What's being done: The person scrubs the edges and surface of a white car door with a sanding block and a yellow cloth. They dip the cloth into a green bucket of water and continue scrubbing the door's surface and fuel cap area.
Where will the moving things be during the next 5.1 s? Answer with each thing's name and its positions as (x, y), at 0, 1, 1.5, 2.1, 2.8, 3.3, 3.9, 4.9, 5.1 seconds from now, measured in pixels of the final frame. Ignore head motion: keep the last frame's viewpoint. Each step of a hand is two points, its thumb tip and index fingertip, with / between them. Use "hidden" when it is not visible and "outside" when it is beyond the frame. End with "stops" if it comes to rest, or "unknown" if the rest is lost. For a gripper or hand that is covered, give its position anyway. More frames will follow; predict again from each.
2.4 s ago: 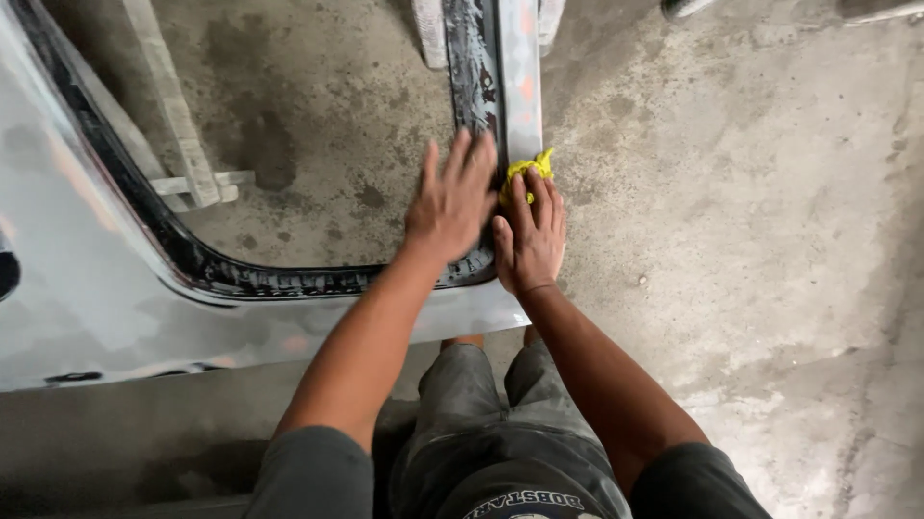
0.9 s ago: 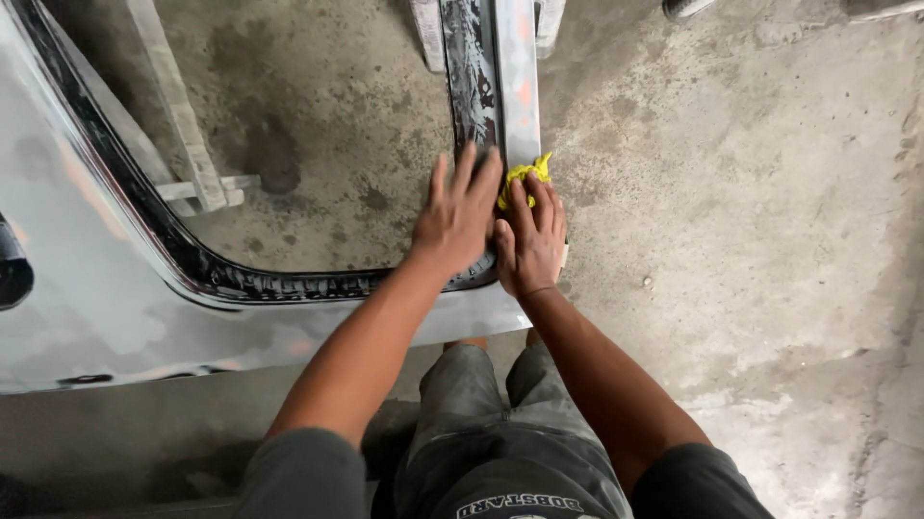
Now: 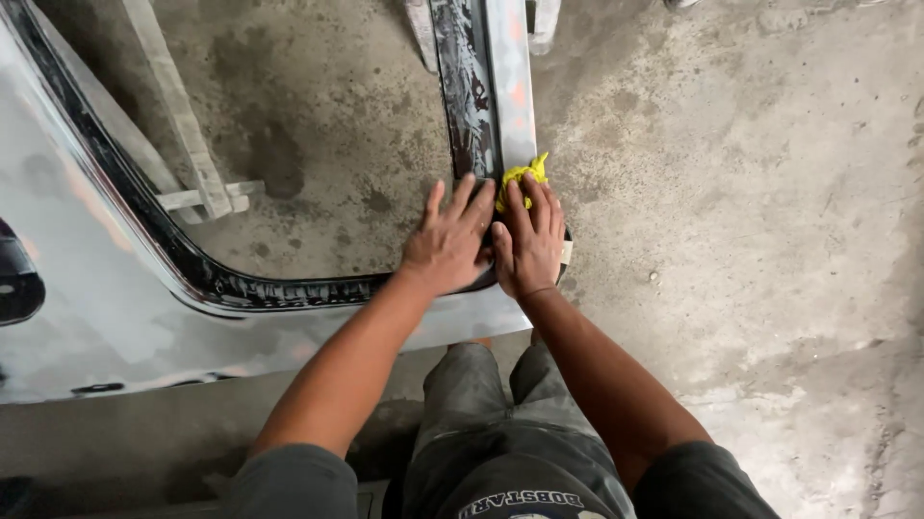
dark gray sanding block: hidden hidden hidden hidden hidden hidden (473, 190) (471, 174) (461, 129)
left hand: (487, 250)/(493, 187) (502, 221)/(486, 135) (493, 250)/(486, 156) (490, 259)/(489, 176) (493, 263)/(486, 184) (492, 256)/(488, 180) (495, 271)/(489, 207) (491, 245)/(487, 183) (489, 206)/(485, 143)

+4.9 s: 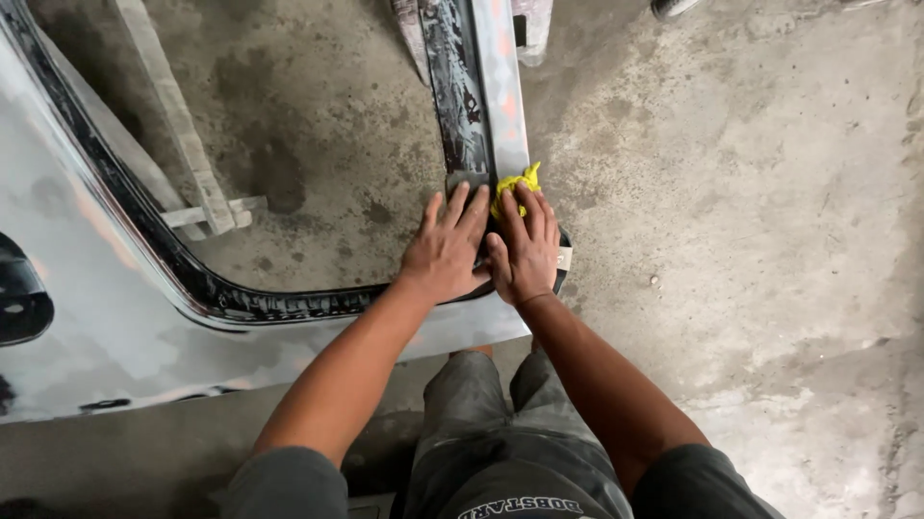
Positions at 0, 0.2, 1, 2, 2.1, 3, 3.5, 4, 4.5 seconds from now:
yellow cloth: (517, 190) (513, 191) (516, 192) (518, 191) (518, 189) (518, 188) (514, 158) (485, 85) (502, 207)
dark gray sanding block: (466, 185) (455, 142) (456, 116) (466, 143) (468, 161) (458, 94) (466, 172) (467, 214) (467, 250)
left hand: (488, 253)/(483, 193) (485, 215)/(479, 154) (479, 180)/(478, 126) (486, 207)/(481, 149) (483, 216)/(483, 162) (482, 161)/(476, 103) (485, 242)/(485, 185) (485, 267)/(485, 225) (474, 292)/(482, 262)
right hand: (493, 235)/(508, 192) (490, 236)/(505, 191) (492, 238)/(509, 193) (491, 238)/(508, 192) (490, 236)/(507, 192) (490, 235)/(507, 191) (493, 197)/(502, 154) (473, 132)/(463, 89) (491, 246)/(479, 213)

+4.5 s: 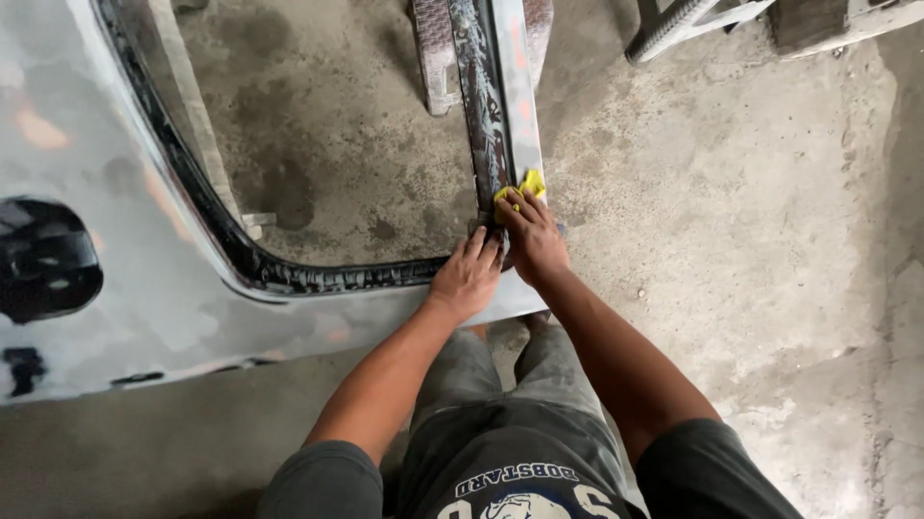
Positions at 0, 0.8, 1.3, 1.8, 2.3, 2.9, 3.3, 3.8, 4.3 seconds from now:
yellow cloth: (518, 195) (581, 274) (596, 282) (669, 267) outside outside outside outside outside
dark gray sanding block: (487, 234) (519, 291) (571, 315) (630, 277) (811, 220) outside outside outside outside
left hand: (494, 271)/(500, 244) (499, 312)/(502, 288) (601, 332)/(587, 295) (629, 299)/(642, 260) (821, 210)/(836, 192) outside outside outside outside
right hand: (509, 230)/(499, 200) (593, 252)/(577, 240) (597, 290)/(591, 260) (673, 278)/(673, 244) outside outside outside outside outside

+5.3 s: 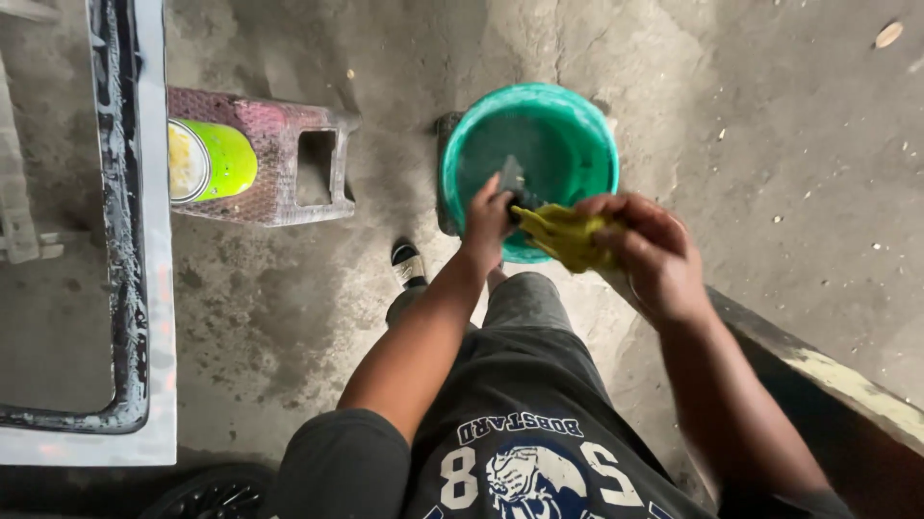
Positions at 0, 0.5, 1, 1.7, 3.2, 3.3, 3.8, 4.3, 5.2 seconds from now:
yellow cloth: (564, 235) (530, 174) (513, 202) (563, 172) (553, 171) (553, 167) (386, 220) (79, 454) outside
dark gray sanding block: (510, 179) (517, 184) (479, 195) (548, 191) (540, 185) (539, 182) (377, 246) (99, 478) outside
left hand: (504, 193)/(496, 171) (521, 199)/(524, 179) (482, 204)/(474, 187) (552, 202)/(554, 177) (544, 195)/(539, 174) (539, 200)/(531, 177) (382, 261)/(370, 236) (115, 487)/(100, 470) outside
right hand: (594, 243)/(573, 216) (543, 155)/(553, 165) (524, 208)/(528, 195) (564, 173)/(551, 176) (554, 168)/(541, 168) (553, 167)/(542, 172) (386, 233)/(388, 222) (81, 464)/(87, 441) outside

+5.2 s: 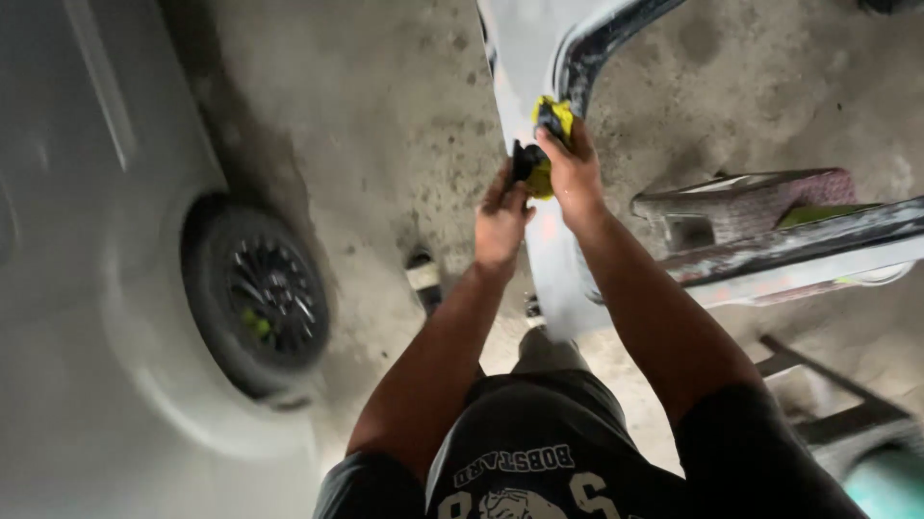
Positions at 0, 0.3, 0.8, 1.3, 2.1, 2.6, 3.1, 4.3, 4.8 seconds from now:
yellow cloth: (550, 137) (540, 118) outside outside outside outside outside outside outside
dark gray sanding block: (521, 163) (482, 155) outside outside outside outside hidden outside outside
left hand: (520, 183)/(511, 160) (484, 161)/(492, 159) outside outside outside outside outside outside outside
right hand: (543, 132)/(548, 121) (518, 153)/(557, 116) outside outside outside outside outside outside outside

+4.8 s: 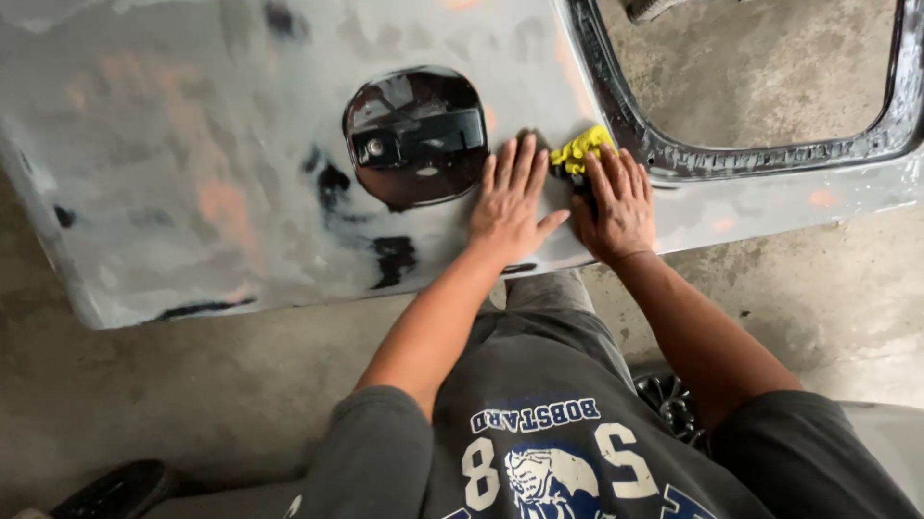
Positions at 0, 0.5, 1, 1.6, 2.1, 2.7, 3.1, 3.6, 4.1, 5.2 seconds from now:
yellow cloth: (579, 153) (577, 158) (607, 186) (614, 199) (652, 201) (654, 201) (657, 203) (665, 204) (680, 193) (477, 210)
dark gray sanding block: (525, 147) (442, 234) (385, 259) (452, 242) (441, 251) (441, 239) (541, 219) (605, 233) (602, 224) (733, 190)
left hand: (562, 215)/(538, 155) (486, 293)/(457, 233) (414, 306)/(389, 258) (506, 290)/(470, 240) (511, 279)/(460, 240) (498, 270)/(456, 234) (587, 277)/(561, 217) (631, 297)/(625, 235) (647, 285)/(620, 221) (504, 257)/(478, 209)
right hand: (579, 198)/(592, 153) (576, 199)/(591, 155) (592, 223)/(617, 186) (628, 241)/(618, 201) (657, 230)/(659, 192) (658, 234)/(662, 194) (661, 232)/(666, 194) (669, 230)/(671, 194) (691, 221)/(697, 187) (669, 216)/(723, 179)

